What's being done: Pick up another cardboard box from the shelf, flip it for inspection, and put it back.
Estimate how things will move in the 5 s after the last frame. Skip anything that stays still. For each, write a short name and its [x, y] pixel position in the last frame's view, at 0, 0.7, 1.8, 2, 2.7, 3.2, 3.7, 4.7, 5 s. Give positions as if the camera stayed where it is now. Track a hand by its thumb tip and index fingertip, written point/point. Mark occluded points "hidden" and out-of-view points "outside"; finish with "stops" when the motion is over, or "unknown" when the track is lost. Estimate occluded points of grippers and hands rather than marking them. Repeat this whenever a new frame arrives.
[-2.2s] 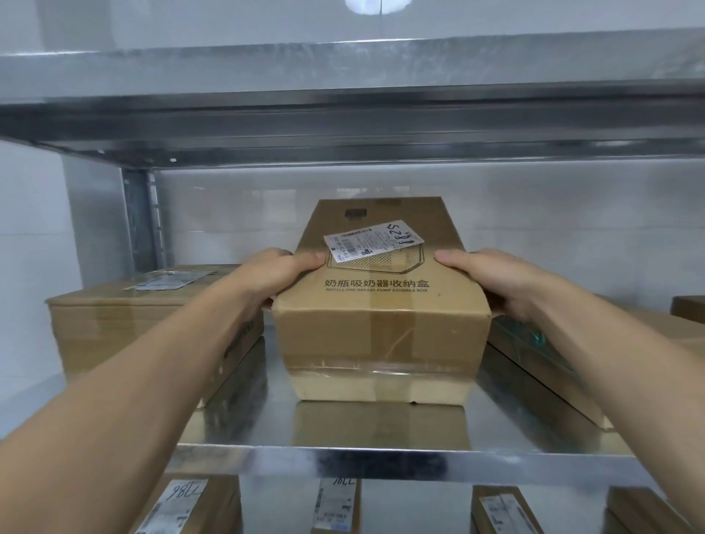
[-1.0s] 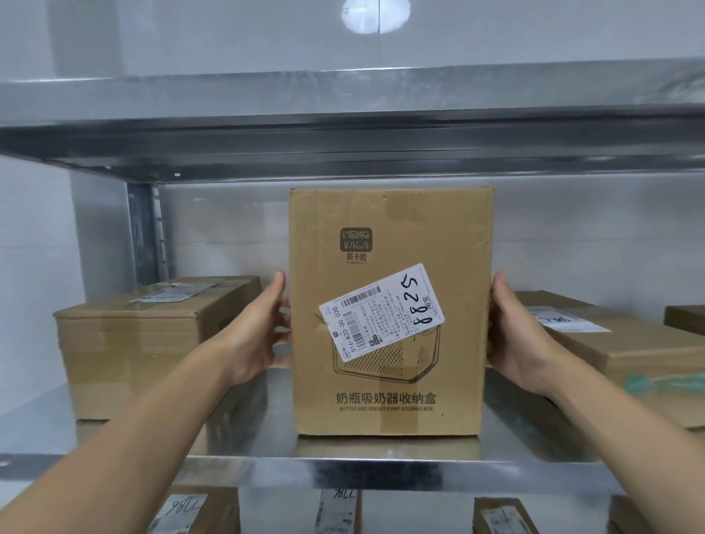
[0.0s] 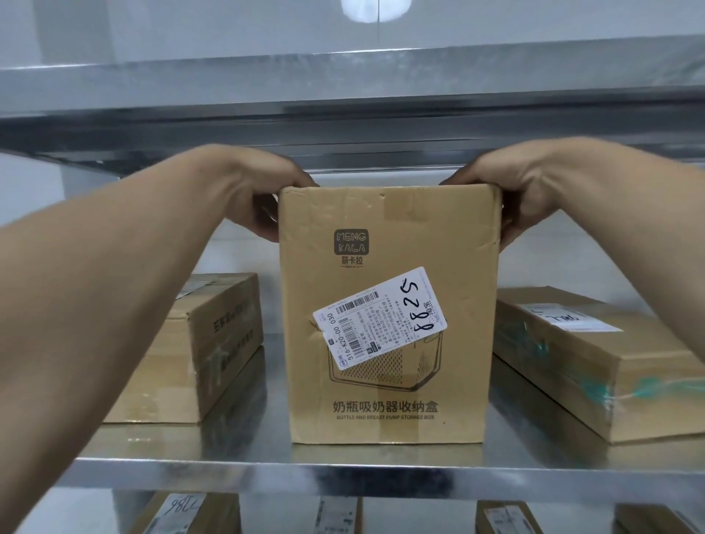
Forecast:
printed cardboard box labeled 8825: [389, 314] [389, 316] [395, 313] [388, 306] [385, 317] [387, 360] [395, 362] [405, 356] [390, 341]
left hand: [315, 204]/[318, 216] [309, 207]/[312, 220] [296, 274]/[292, 302] [292, 227]/[296, 269] [279, 249]/[300, 280] [308, 278]/[303, 319] [327, 294]/[325, 315] [316, 341]/[319, 352] [304, 287]/[305, 305]
right hand: [438, 203]/[440, 215] [437, 208]/[437, 222] [455, 193]/[460, 203] [449, 189]/[453, 199] [500, 244]/[463, 289] [458, 266]/[449, 313] [434, 292]/[442, 317] [463, 288]/[466, 310] [466, 301]/[462, 285]

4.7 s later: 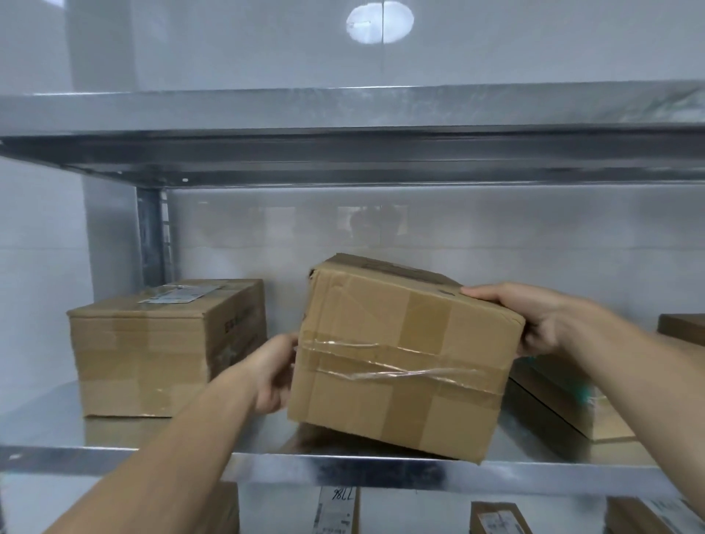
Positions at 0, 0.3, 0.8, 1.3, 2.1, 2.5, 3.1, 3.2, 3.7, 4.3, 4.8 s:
printed cardboard box labeled 8825: [403, 358] [390, 343] [361, 359] [369, 361] [373, 365] [379, 319] [381, 282] [378, 283] [389, 313] [398, 314] [382, 338]
left hand: [321, 343]/[323, 353] [312, 292]/[313, 308] [319, 250]/[323, 271] [331, 245]/[327, 272] [333, 256]/[331, 276] [338, 236]/[337, 257] [339, 243]/[327, 245] [335, 235]/[328, 242] [323, 235]/[342, 247] [312, 307]/[322, 330] [301, 294]/[308, 315]
right hand: [458, 296]/[460, 316] [460, 308]/[457, 293] [420, 307]/[407, 324] [420, 214]/[416, 273] [399, 258]/[406, 278] [403, 239]/[405, 262] [411, 253]/[409, 244] [408, 244]/[406, 243] [440, 248]/[439, 263] [464, 259]/[452, 275] [459, 289]/[436, 292]

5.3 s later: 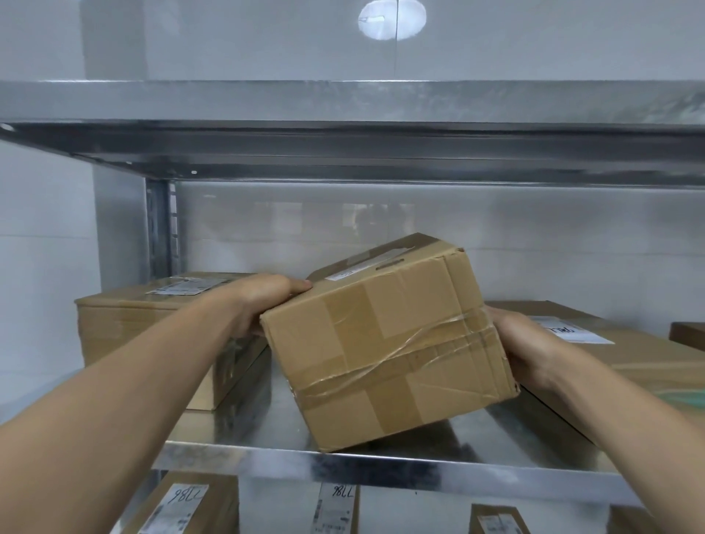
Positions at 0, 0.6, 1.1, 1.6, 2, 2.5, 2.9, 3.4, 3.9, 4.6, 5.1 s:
printed cardboard box labeled 8825: [389, 341] [380, 367] [378, 349] [385, 279] [393, 303] [388, 304] [385, 310] [386, 311] [403, 302] [423, 282] [396, 282]
left hand: [309, 285]/[313, 304] [319, 282]/[317, 299] [322, 273]/[311, 286] [323, 286]/[310, 262] [342, 271]/[328, 287] [309, 189]/[312, 238] [334, 206]/[324, 223] [326, 212]/[326, 226] [289, 219]/[292, 265] [306, 304]/[308, 318] [287, 279]/[285, 292]
right hand: [452, 311]/[442, 326] [443, 274]/[433, 318] [433, 284]/[430, 303] [440, 294]/[432, 284] [471, 291]/[456, 288] [478, 177]/[460, 231] [438, 206]/[446, 235] [443, 214]/[444, 236] [480, 204]/[475, 219] [539, 235]/[512, 235] [520, 263]/[499, 264]

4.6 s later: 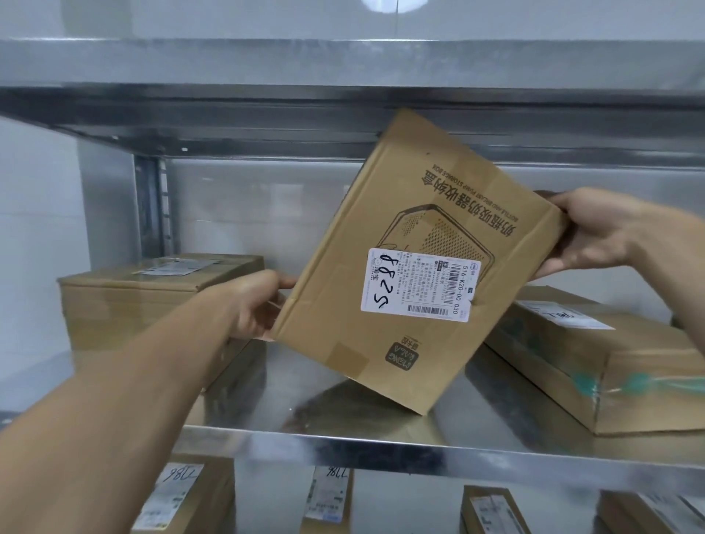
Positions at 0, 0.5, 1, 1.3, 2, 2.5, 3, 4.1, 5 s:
printed cardboard box labeled 8825: [419, 264] [391, 264] [385, 303] [377, 321] [383, 325] [388, 320] [387, 319] [376, 267] [390, 310]
left hand: [298, 287]/[300, 301] [278, 261]/[276, 273] [287, 231]/[277, 234] [290, 229]/[284, 237] [296, 238]/[293, 251] [272, 227]/[277, 244] [271, 317]/[288, 345] [273, 278]/[308, 289] [283, 268]/[299, 268]
right hand: [541, 216]/[513, 215] [521, 245]/[498, 246] [495, 313]/[481, 314] [485, 296]/[480, 305] [448, 243]/[456, 259] [464, 238]/[470, 253] [472, 234]/[479, 250] [468, 237]/[456, 247] [464, 249]/[456, 265]

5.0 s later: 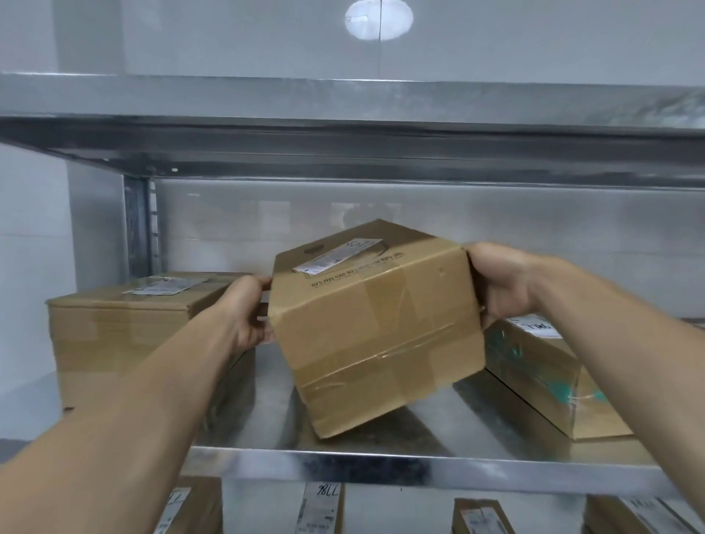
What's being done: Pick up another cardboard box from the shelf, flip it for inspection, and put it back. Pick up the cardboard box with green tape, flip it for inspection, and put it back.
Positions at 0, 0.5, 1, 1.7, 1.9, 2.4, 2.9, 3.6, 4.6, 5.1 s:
printed cardboard box labeled 8825: [377, 325] [367, 340] [357, 337] stops
cardboard box with green tape: [551, 374] [551, 374] [551, 374] [551, 374] [551, 374] [551, 374] [551, 374] [600, 370] [617, 377] [615, 337]
left hand: [272, 285]/[288, 285] [301, 286]/[304, 301] [290, 295]/[312, 301] [262, 272]/[277, 282] [258, 254]/[259, 246] [394, 236]/[401, 248] [501, 279]/[517, 284] [511, 332]/[528, 345] [539, 341]/[554, 355] [531, 308]/[535, 310]
right hand: [445, 266]/[437, 281] [437, 316]/[424, 314] [424, 309]/[423, 330] [428, 310]/[419, 323] [437, 308]/[420, 315] [495, 285]/[488, 288] [636, 295]/[641, 293] [642, 331]/[644, 343] [645, 353]/[653, 365] [654, 321]/[630, 324]

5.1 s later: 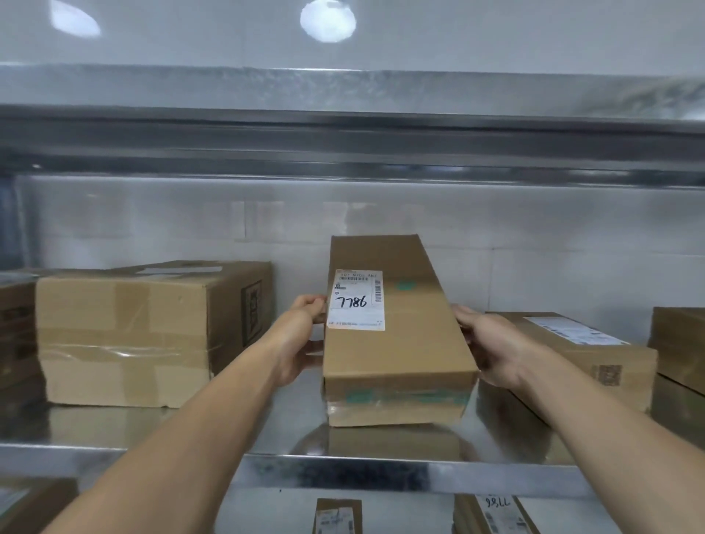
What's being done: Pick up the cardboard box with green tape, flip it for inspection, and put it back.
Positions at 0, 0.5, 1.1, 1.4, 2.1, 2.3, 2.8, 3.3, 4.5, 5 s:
cardboard box with green tape: [393, 328] [392, 294] [386, 292] [386, 264] [387, 334] [388, 342] [391, 343] [386, 321] [400, 292] [394, 286]
left hand: [321, 300]/[335, 303] [320, 268]/[344, 284] [319, 268]/[343, 279] [312, 276]/[335, 274] [325, 299]/[328, 304] [331, 297]/[330, 303] [319, 290]/[336, 308] [318, 295]/[326, 287] [309, 278]/[320, 269] [309, 285]/[325, 272]
right hand: [451, 313]/[431, 316] [452, 276]/[432, 279] [446, 278]/[423, 280] [449, 270]/[429, 272] [450, 274]/[435, 287] [441, 284]/[430, 303] [444, 291]/[431, 300] [448, 315]/[423, 286] [453, 291]/[456, 270] [453, 288]/[458, 268]

